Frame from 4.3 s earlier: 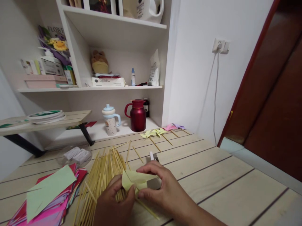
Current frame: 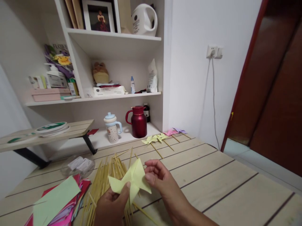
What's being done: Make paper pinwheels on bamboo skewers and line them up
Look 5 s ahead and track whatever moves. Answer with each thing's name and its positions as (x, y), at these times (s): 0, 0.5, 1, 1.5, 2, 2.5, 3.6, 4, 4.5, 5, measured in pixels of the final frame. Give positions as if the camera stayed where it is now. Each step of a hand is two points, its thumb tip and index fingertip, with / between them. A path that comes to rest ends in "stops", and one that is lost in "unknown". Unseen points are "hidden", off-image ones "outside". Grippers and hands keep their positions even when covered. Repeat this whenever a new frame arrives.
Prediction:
pale yellow folded paper pinwheel: (131, 181) (135, 184) (135, 184) (134, 184) (134, 184) (134, 185) (130, 187) (131, 188) (133, 189) (134, 189)
right hand: (145, 176)/(147, 167) (143, 180)/(150, 170) (142, 182)/(146, 173) (141, 186)/(145, 167) (142, 188)/(146, 175) (142, 182)/(147, 176) (140, 190)/(139, 185) (140, 192)/(139, 184) (143, 186)/(139, 179) (141, 200)/(136, 186)

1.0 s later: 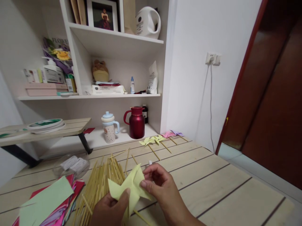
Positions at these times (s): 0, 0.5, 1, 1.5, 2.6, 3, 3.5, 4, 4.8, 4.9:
right hand: (140, 184)/(144, 175) (139, 189)/(144, 169) (139, 190)/(144, 177) (140, 183)/(146, 178) (138, 192)/(137, 187) (138, 194)/(137, 186) (141, 188)/(137, 181) (138, 202)/(134, 188) (147, 177)/(148, 189) (148, 174)/(145, 177)

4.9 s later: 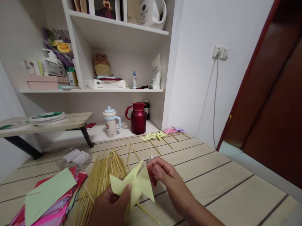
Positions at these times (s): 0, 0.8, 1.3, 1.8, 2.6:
left hand: (132, 184)/(130, 193) (133, 186)/(130, 185) (136, 188)/(133, 186) (132, 184)/(129, 183) (134, 186)/(132, 184)
right hand: (151, 168)/(148, 171) (140, 196)/(143, 188) (142, 192)/(144, 187) (142, 196)/(146, 152) (140, 192)/(142, 185)

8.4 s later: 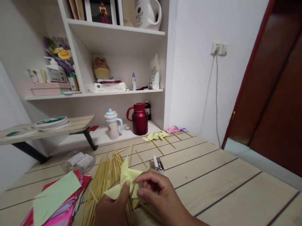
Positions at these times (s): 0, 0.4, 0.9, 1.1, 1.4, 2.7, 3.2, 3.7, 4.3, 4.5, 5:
right hand: (137, 193)/(136, 184) (136, 191)/(140, 178) (137, 183)/(141, 187) (138, 183)/(143, 189) (137, 193)/(136, 187) (144, 182)/(136, 182) (147, 178)/(138, 184) (145, 190)/(139, 185) (144, 185)/(141, 185) (144, 186)/(137, 184) (143, 187)/(135, 186)

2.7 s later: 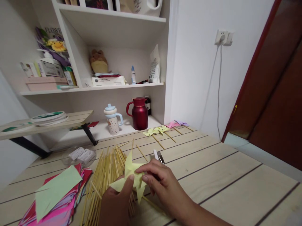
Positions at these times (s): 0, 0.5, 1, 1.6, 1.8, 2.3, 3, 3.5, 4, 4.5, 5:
left hand: (134, 176)/(134, 185) (132, 176)/(135, 181) (132, 177)/(134, 183) (134, 178)/(136, 185) (135, 175)/(137, 189) (136, 175)/(138, 184) (137, 182)/(137, 183) (129, 189)/(131, 177) (131, 191)/(131, 177) (136, 191)/(134, 180) (141, 175)/(144, 185)
right hand: (144, 175)/(136, 175) (147, 171)/(138, 177) (145, 182)/(138, 178) (144, 178)/(140, 177) (143, 179)/(137, 177) (143, 180)/(135, 179) (146, 173)/(140, 177) (147, 176)/(139, 178) (150, 175)/(140, 180) (148, 178)/(141, 174) (144, 177)/(141, 181)

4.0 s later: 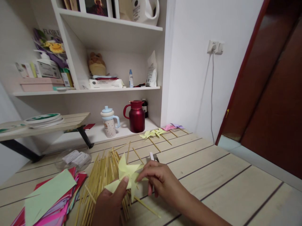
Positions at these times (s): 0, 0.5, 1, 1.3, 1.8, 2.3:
left hand: (127, 195)/(127, 180) (132, 195)/(130, 183) (137, 178)/(140, 188) (138, 177)/(139, 183) (132, 178)/(137, 183) (133, 176)/(138, 184)
right hand: (147, 178)/(136, 183) (144, 181)/(137, 177) (140, 180)/(137, 183) (139, 181)/(138, 181) stops

